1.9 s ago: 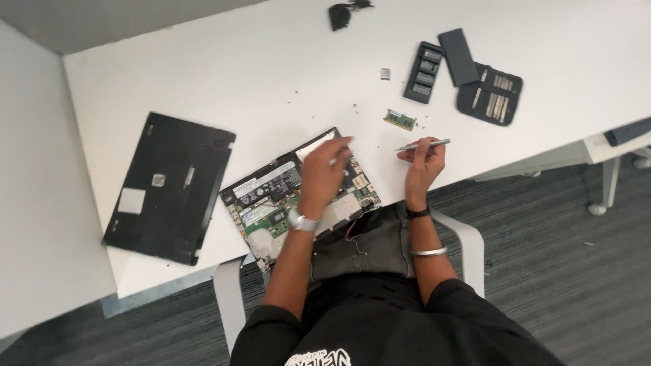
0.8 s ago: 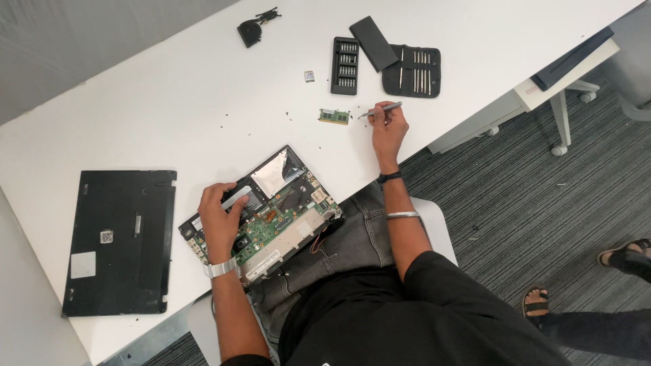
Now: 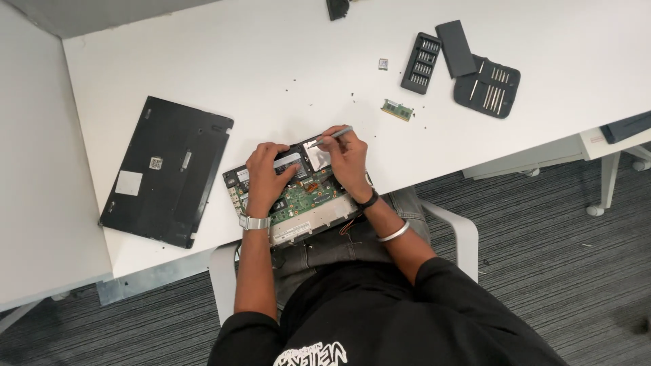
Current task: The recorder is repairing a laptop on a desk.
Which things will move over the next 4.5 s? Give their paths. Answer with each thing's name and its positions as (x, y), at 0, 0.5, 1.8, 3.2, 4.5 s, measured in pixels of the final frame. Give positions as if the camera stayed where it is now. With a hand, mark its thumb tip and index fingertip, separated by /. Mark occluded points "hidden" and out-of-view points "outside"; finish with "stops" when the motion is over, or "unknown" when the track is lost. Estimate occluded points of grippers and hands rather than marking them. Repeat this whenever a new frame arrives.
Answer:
silver precision screwdriver: (335, 135) (319, 138) (318, 140) (302, 143) (292, 140)
left hand: (298, 167)/(287, 150) (300, 169)/(292, 150) (299, 169)/(292, 150) (300, 139)/(306, 131) (291, 141)/(295, 137)
right hand: (326, 137)/(325, 133) (310, 138)/(312, 135) (308, 141)/(309, 138) (306, 141)/(297, 137) (301, 138)/(297, 132)

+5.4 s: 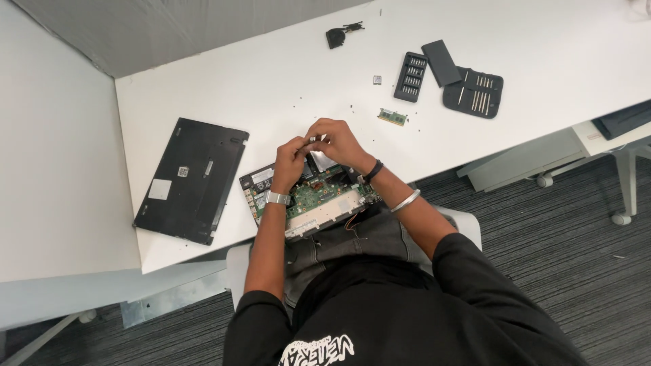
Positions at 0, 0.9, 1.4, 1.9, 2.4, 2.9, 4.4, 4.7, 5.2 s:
open laptop with exposed motherboard: (309, 190) (314, 188) (318, 187) (321, 187) (315, 187) (314, 186) (322, 183) stops
silver precision screwdriver: (315, 139) (316, 147) (322, 147) (393, 115) (416, 122) (444, 115) (330, 156) stops
left hand: (310, 146)/(314, 139) (250, 184)/(247, 174) (253, 182)/(251, 172) (254, 178)/(250, 170) (250, 175)/(247, 166) (249, 175)/(246, 167) (301, 171)/(303, 166) stops
right hand: (309, 146)/(306, 138) (308, 152)/(312, 149) (314, 150)/(320, 147) (400, 102)/(378, 118) (413, 129)/(406, 118) (448, 106)/(429, 111) (335, 146)/(317, 160) (331, 149)/(315, 162) (327, 153)/(313, 165)

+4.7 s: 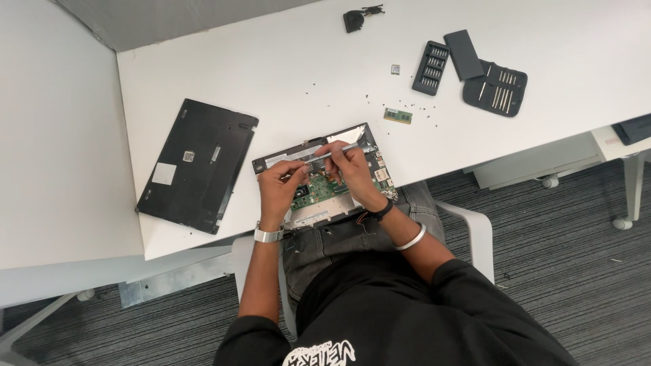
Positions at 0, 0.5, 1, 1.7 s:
right hand: (335, 145)/(318, 157) (330, 149)/(316, 160) (329, 152)/(314, 163) (323, 152)/(313, 162)

